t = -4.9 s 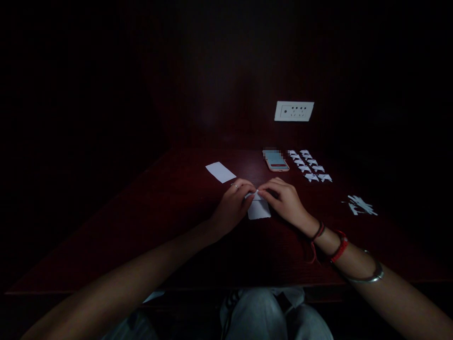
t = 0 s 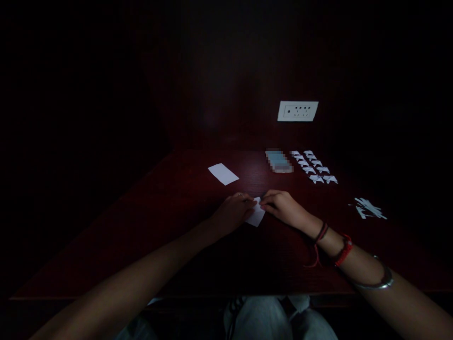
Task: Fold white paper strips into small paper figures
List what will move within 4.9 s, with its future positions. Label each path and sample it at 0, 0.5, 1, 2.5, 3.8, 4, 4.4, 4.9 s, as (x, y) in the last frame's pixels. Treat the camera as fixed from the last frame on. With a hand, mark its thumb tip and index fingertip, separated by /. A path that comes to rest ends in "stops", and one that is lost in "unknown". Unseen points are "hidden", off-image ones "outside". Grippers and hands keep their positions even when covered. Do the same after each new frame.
white paper being folded: (256, 212) (257, 213) (256, 210) (259, 204) (255, 201) (253, 204) (257, 204) (261, 201)
left hand: (254, 211)/(259, 204) (253, 210)/(259, 202) (250, 211)/(259, 205) (252, 215)/(251, 207) (249, 200)/(246, 200) (249, 202)/(247, 201) (250, 203)/(250, 190) (256, 216)/(261, 212)
right hand: (263, 207)/(258, 207) (264, 206)/(259, 209) (265, 208)/(257, 205) (268, 212)/(260, 192) (266, 201)/(261, 181) (262, 203)/(257, 184) (264, 205)/(261, 184) (269, 194)/(268, 178)

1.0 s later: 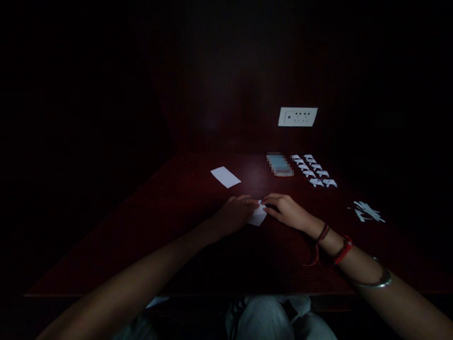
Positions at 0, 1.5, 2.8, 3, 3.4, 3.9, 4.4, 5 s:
white paper being folded: (258, 212) (261, 206) (257, 204) (255, 206) (259, 207) stops
left hand: (252, 213)/(261, 207) (255, 217)/(253, 209) (252, 203)/(249, 202) (252, 204)/(250, 203) (253, 205)/(252, 193) (258, 218)/(263, 214) (260, 166)/(262, 165) (254, 175)/(256, 177)
right hand: (267, 210)/(259, 207) (270, 214)/(262, 195) (269, 203)/(263, 184) (264, 205)/(259, 186) (266, 207)/(263, 187) (271, 196)/(270, 181) (281, 172)/(287, 153) (283, 181)/(284, 166)

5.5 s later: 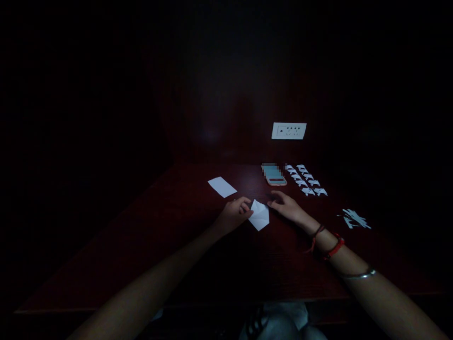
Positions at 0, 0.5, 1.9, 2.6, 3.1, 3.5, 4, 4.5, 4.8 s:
left hand: (252, 211)/(253, 205) (255, 220)/(257, 201) (256, 212)/(252, 213) (249, 214)/(252, 212) (249, 215)/(252, 212) (248, 217)/(254, 213) (251, 217)/(252, 214) (250, 216)/(253, 213) (250, 216)/(254, 209)
right hand: (270, 203)/(271, 192) (269, 213)/(270, 197) (265, 220)/(264, 188) (265, 220)/(262, 190) (264, 219)/(258, 195) (263, 219)/(258, 194) (261, 211)/(257, 199) (261, 209)/(256, 205) (263, 209)/(256, 206)

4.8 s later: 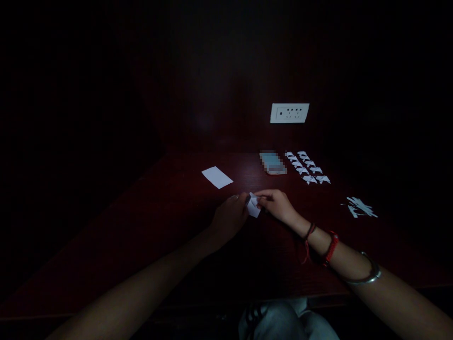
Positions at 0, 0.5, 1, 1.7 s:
left hand: (246, 208)/(249, 200) (255, 209)/(249, 194) (244, 202)/(246, 193) (246, 200)/(244, 194)

